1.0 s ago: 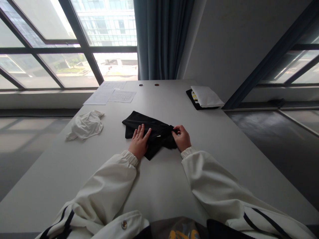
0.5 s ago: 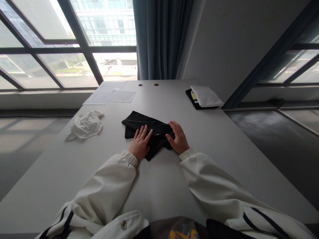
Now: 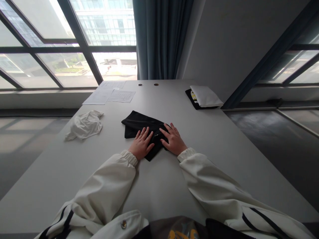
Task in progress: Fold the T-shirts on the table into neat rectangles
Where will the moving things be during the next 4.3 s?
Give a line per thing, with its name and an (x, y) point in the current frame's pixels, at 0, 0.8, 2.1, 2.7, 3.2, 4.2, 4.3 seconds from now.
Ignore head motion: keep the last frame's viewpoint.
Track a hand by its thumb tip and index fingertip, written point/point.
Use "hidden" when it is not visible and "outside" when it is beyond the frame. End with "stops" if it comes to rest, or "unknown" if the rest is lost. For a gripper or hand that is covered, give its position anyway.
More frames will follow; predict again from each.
left hand: (153, 144)/(153, 132) (153, 146)/(153, 133) (152, 146)/(152, 136) (152, 147)/(152, 136) (152, 146)/(151, 137) (141, 137)/(140, 134) (140, 135)/(138, 132)
right hand: (162, 140)/(159, 129) (161, 140)/(159, 132) (163, 140)/(164, 144) (163, 141)/(168, 145) (163, 141)/(169, 143) (168, 137)/(167, 130) (169, 135)/(168, 133)

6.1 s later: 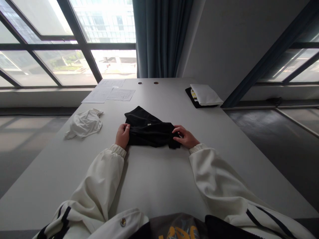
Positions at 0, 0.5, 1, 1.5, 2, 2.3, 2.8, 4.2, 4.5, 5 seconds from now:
black Nike T-shirt: (151, 130) (151, 130) (153, 130) (155, 129) (155, 127) (159, 125) (164, 126) (156, 128) (156, 127) (156, 131)
left hand: (128, 125)/(129, 126) (128, 125)/(129, 126) (138, 132)/(133, 129) (127, 129)/(127, 126) (150, 144)/(152, 141) (137, 137)/(139, 138) (131, 133)/(134, 132) (150, 139)/(151, 135) (150, 140)/(150, 138) (148, 133)/(147, 132)
right hand: (174, 138)/(175, 134) (174, 136)/(176, 133) (180, 126)/(178, 125) (185, 126)/(186, 125) (168, 139)/(163, 131) (178, 134)/(176, 134) (183, 134)/(182, 133) (170, 136)/(168, 137) (170, 133)/(168, 136) (171, 134)/(170, 129)

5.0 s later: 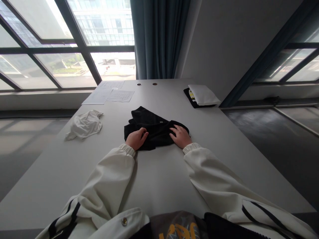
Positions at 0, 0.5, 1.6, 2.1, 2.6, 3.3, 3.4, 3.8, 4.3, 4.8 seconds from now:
black Nike T-shirt: (155, 131) (153, 135) (154, 136) (154, 136) (154, 135) (154, 135) (154, 135) (154, 135) (159, 142) (157, 140)
left hand: (147, 133)/(146, 132) (145, 135)/(145, 129) (142, 138)/(146, 135) (142, 136)/(144, 134) (136, 130)/(138, 128) (147, 152)/(151, 135) (147, 151)/(151, 138) (144, 143)/(151, 137) (147, 142)/(151, 137) (139, 133)/(136, 123)
right hand: (170, 133)/(169, 129) (171, 133)/(169, 131) (174, 133)/(172, 131) (176, 133)/(173, 131) (185, 129)/(181, 126) (171, 144)/(167, 132) (171, 144)/(167, 133) (173, 137)/(171, 132) (182, 129)/(179, 128) (179, 129)/(181, 122)

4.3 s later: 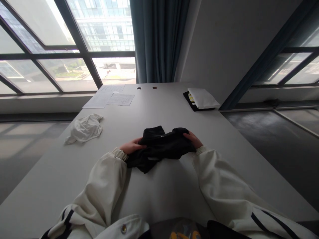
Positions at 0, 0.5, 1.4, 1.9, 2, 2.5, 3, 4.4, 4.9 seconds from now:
black Nike T-shirt: (159, 146) (157, 144) (152, 141) (153, 146) (153, 145) (156, 143) (154, 143) (155, 130) (155, 131)
left hand: (147, 147)/(151, 141) (139, 137)/(136, 127) (156, 153)/(157, 147) (160, 150)/(160, 150) (159, 149)/(159, 149) (151, 142)/(152, 139) (146, 141)/(144, 134) (124, 136)/(125, 135) (151, 152)/(155, 141)
right hand: (183, 133)/(179, 131) (179, 133)/(181, 126) (172, 143)/(170, 140) (177, 137)/(175, 135) (178, 135)/(176, 134) (178, 135)/(176, 128) (183, 138)/(179, 135) (196, 131)/(195, 132) (171, 145)/(166, 140)

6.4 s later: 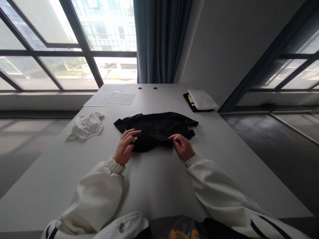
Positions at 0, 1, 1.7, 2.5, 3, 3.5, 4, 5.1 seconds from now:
black Nike T-shirt: (156, 131) (157, 150) (160, 160) (161, 165) (161, 163) (161, 164) (160, 164) (162, 157)
left hand: (133, 145)/(136, 146) (147, 154)/(141, 159) (148, 133)/(146, 128) (144, 132)/(144, 128) (142, 132)/(142, 130) (147, 135)/(147, 129) (151, 135)/(150, 128) (160, 123)/(159, 117)
right hand: (174, 141)/(174, 143) (168, 148)/(167, 148) (169, 128)/(169, 122) (175, 134)/(173, 132) (180, 129)/(177, 128) (173, 134)/(173, 128) (170, 132)/(170, 127) (162, 123)/(163, 118)

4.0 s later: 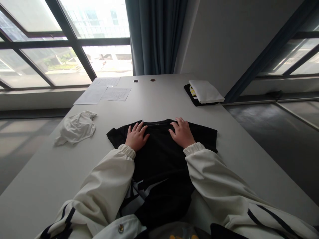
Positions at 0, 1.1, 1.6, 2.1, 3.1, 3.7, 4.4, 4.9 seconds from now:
black Nike T-shirt: (160, 166) (162, 157) (161, 156) (161, 156) (159, 157) (154, 160) stops
left hand: (148, 134)/(148, 126) (159, 120)/(157, 113) (158, 121)/(158, 115) (159, 123)/(157, 116) unknown
right hand: (169, 130)/(170, 124) (161, 120)/(162, 114) (161, 120)/(162, 114) stops

